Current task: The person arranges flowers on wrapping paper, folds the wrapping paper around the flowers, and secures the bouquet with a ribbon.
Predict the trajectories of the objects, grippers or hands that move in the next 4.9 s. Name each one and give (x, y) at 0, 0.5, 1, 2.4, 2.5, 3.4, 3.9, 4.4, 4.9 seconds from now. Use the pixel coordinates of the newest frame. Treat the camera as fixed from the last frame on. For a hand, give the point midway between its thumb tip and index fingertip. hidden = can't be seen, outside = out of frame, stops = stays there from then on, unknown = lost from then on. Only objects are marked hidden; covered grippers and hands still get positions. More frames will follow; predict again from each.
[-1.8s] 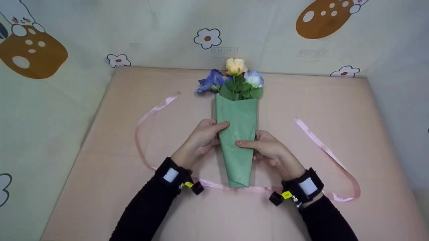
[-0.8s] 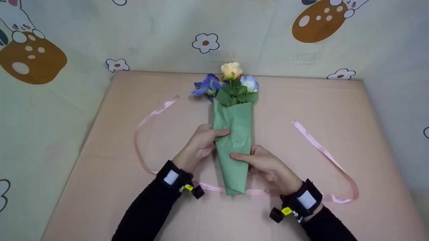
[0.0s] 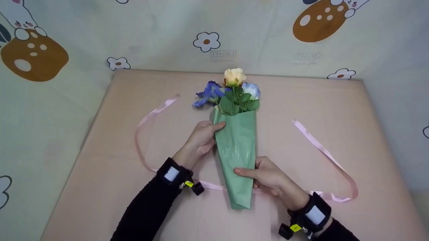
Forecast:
pink satin ribbon: (224, 188) (224, 188) (224, 188) (261, 155) (261, 157) stops
left hand: (224, 126) (231, 131) (230, 130) (199, 158) (198, 152) (197, 155) stops
right hand: (233, 173) (245, 179) (256, 185) (271, 156) (272, 157) (276, 164) (278, 167) (282, 164) (282, 162)

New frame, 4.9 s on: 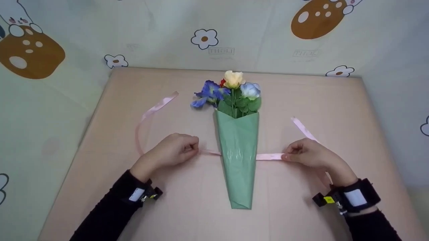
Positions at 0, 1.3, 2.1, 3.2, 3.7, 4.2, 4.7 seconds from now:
pink satin ribbon: (259, 157) (259, 152) (259, 148) (259, 146) (260, 147) (260, 147) (259, 143)
left hand: (195, 154) (184, 150) (179, 96) (218, 105) (229, 112) (228, 109) (236, 111)
right hand: (280, 160) (295, 148) (292, 113) (269, 116) (263, 118) (265, 116) (269, 111)

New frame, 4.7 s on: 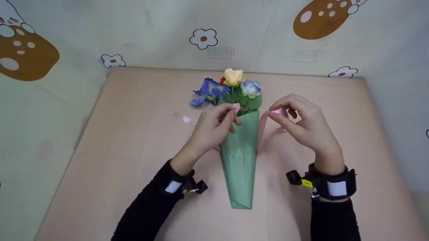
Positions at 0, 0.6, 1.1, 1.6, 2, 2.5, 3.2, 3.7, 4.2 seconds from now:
pink satin ribbon: (259, 149) (260, 152) (256, 150) (254, 148) (252, 145) (250, 144) stops
left hand: (235, 114) (227, 137) (252, 137) (255, 138) (246, 132) (244, 133) (241, 132) (240, 122) (239, 122)
right hand: (269, 115) (292, 148) (271, 130) (257, 109) (254, 117) (245, 121) (264, 121) (280, 123) (263, 130)

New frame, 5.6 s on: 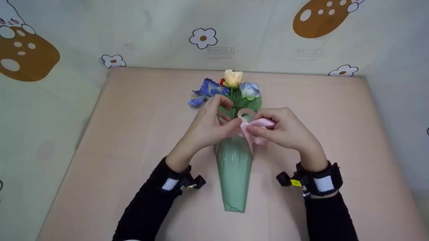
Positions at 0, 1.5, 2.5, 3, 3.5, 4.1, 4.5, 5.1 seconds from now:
pink satin ribbon: (249, 139) (244, 144) (240, 144) (242, 141) (235, 158) (236, 155) (236, 156) (236, 159)
left hand: (236, 118) (227, 148) (210, 118) (197, 132) (161, 161) (173, 155) (213, 158) (213, 170)
right hand: (247, 131) (250, 130) (255, 132) (284, 139) (297, 165) (292, 162) (259, 161) (251, 168)

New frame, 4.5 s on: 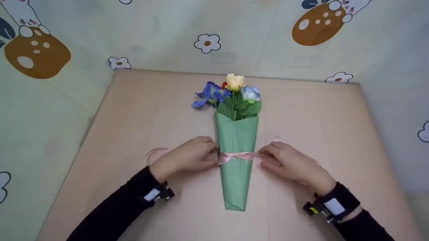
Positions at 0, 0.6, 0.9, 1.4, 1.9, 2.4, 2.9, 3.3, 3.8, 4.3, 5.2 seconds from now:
left hand: (214, 158) (214, 169) (217, 168) (213, 168) (197, 166) (181, 164) (180, 164) (182, 157) (186, 158) (184, 161) (183, 158)
right hand: (259, 161) (252, 168) (252, 171) (253, 170) (267, 173) (289, 174) (290, 174) (290, 174) (277, 164) (285, 171) (286, 169)

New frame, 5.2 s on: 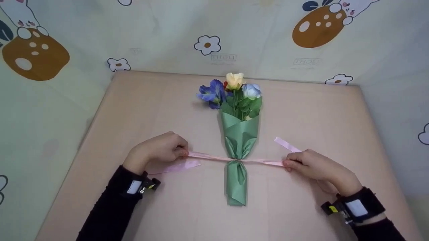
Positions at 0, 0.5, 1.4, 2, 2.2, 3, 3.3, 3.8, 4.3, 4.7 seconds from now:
left hand: (181, 157) (189, 142) (205, 122) (219, 106) (222, 110) (239, 120) (243, 121) (238, 126) (236, 126) (241, 123)
right hand: (283, 170) (281, 152) (274, 135) (274, 131) (275, 131) (290, 129) (292, 116) (248, 109) (241, 116) (247, 120)

